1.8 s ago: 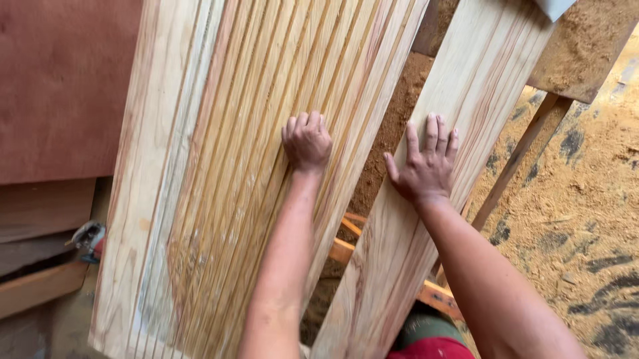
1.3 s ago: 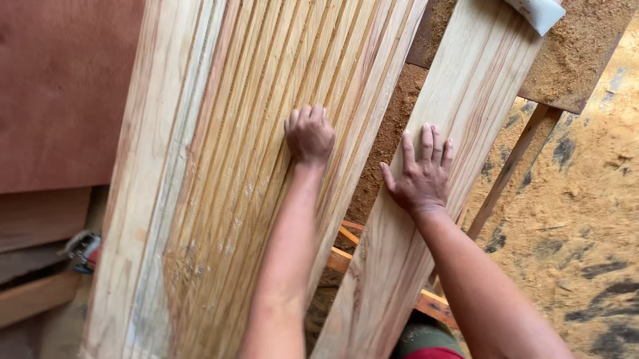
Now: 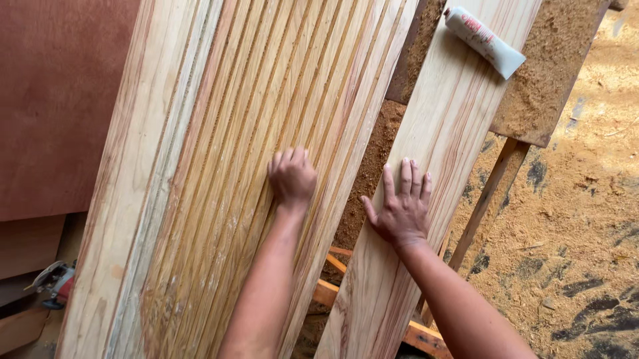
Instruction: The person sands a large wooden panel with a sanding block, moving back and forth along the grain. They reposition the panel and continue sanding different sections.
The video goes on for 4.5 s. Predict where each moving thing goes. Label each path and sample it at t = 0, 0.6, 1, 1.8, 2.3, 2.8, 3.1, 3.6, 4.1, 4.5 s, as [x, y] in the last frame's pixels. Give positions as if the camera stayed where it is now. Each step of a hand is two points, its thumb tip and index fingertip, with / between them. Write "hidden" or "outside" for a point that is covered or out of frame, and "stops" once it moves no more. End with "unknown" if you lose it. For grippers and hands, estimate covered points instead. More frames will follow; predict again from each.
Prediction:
left hand: [300, 139]/[304, 142] [285, 199]/[284, 203] [291, 163]/[293, 170] [283, 201]/[284, 204] [291, 169]/[295, 173] [298, 137]/[305, 145] [302, 124]/[308, 132] [292, 160]/[299, 168] [303, 127]/[309, 134] [319, 40]/[329, 57]

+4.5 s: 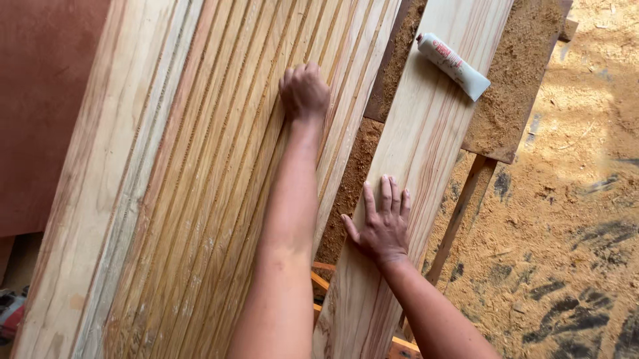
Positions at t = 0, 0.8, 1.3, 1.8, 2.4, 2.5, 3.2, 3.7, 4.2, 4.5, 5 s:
left hand: [307, 67]/[316, 84] [272, 169]/[279, 174] [300, 62]/[309, 77] [268, 189]/[271, 195] [261, 213]/[264, 217] [244, 271]/[247, 274] [295, 115]/[303, 127] [198, 332]/[193, 342] [247, 285]/[243, 291] [301, 158]/[304, 163] [269, 230]/[270, 242]
right hand: [345, 218]/[369, 185] [341, 213]/[364, 180] [341, 212]/[364, 179] [338, 217]/[361, 183] [337, 224]/[358, 189] [339, 221]/[360, 187] [341, 222]/[365, 190] [338, 231]/[366, 205] [339, 233]/[367, 206] [338, 234]/[366, 205] [335, 233]/[363, 202]

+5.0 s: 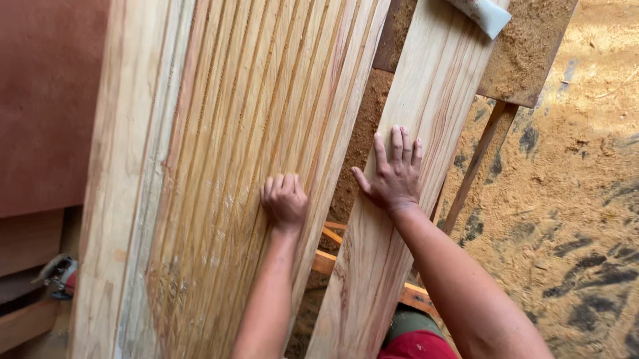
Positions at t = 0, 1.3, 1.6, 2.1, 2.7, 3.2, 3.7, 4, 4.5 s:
small folded brown sandpaper strip: hidden [314, 125] [315, 106] [317, 117] [328, 92] [330, 88] [332, 39] [318, 86] [329, 34]
left hand: [291, 174]/[294, 187] [242, 161]/[207, 157] [240, 159]/[204, 154] [244, 160]/[207, 153] [251, 164]/[214, 159] [249, 164]/[215, 161] [247, 167]/[211, 163] [241, 163]/[204, 159] [238, 168]/[202, 163]
right hand: [355, 168]/[380, 134] [313, 125]/[313, 129] [316, 111]/[314, 115] [316, 112]/[313, 120] [330, 104]/[326, 110] [329, 91]/[332, 92] [336, 42]/[331, 49] [318, 83]/[316, 88] [331, 35]/[326, 48]

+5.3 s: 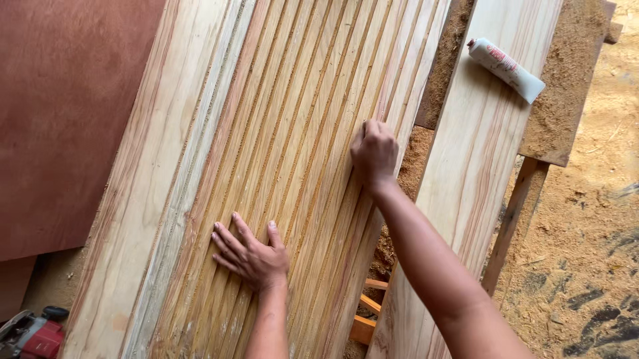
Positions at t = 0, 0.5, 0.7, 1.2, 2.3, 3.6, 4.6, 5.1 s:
small folded brown sandpaper strip: [363, 130] [366, 133] [390, 79] [381, 122] [390, 99] [377, 132] [381, 125] hidden
left hand: [269, 220]/[230, 212] [271, 223]/[233, 215] [271, 224]/[232, 215] [271, 231]/[232, 222] [388, 101]/[386, 86] [376, 135]/[375, 138] [379, 125]/[381, 124] [380, 113]/[383, 111]
right hand: [369, 122]/[364, 130] [368, 127]/[366, 135] [389, 89]/[382, 92] [394, 103]/[407, 106] [456, 154]/[482, 121] stops

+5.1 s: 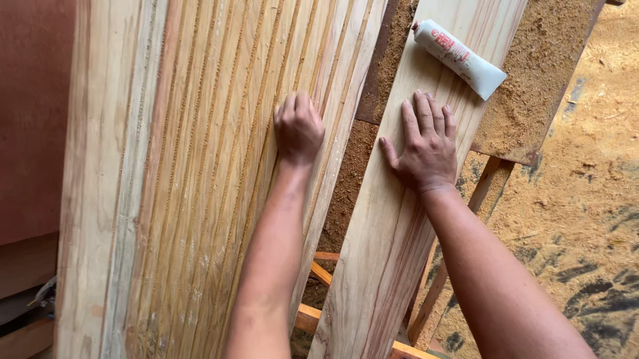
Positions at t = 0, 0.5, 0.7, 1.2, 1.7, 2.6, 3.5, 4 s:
left hand: [304, 100]/[307, 97] [304, 66]/[311, 61] [306, 65]/[310, 51] [289, 143]/[296, 147] [286, 147]/[290, 142] [293, 140]/[299, 138] [253, 149]/[261, 147] [249, 182]/[257, 183]
right hand: [383, 139]/[408, 103] [376, 145]/[401, 109] [376, 147]/[399, 111] [378, 143]/[403, 106] [377, 146]/[401, 110] [373, 155]/[397, 122] [367, 156]/[391, 122] [368, 157]/[391, 124]

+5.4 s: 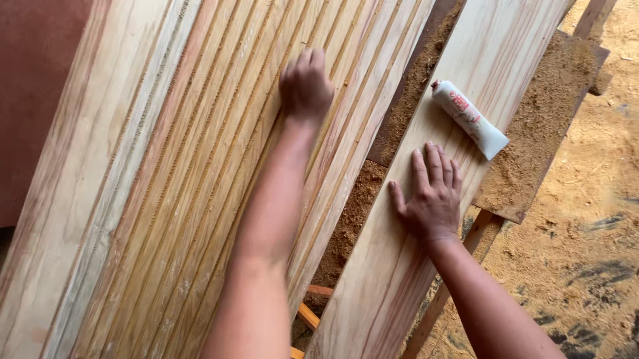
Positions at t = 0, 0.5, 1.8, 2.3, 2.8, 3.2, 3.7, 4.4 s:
small folded brown sandpaper strip: hidden [264, 187] [283, 143] hidden hidden hidden [259, 215] [257, 219]
left hand: [310, 67]/[316, 60] [260, 186]/[265, 185] [278, 138]/[282, 140] [287, 131]/[291, 127] [293, 98]/[297, 97] [261, 193]/[267, 194] [258, 216]/[258, 219] [215, 221]/[181, 214]
right hand: [393, 180]/[419, 148] [390, 180]/[416, 149] [389, 182]/[414, 149] [392, 180]/[416, 147] [388, 184]/[414, 150] [386, 183]/[412, 149] [382, 189]/[406, 156] [378, 185]/[402, 153]

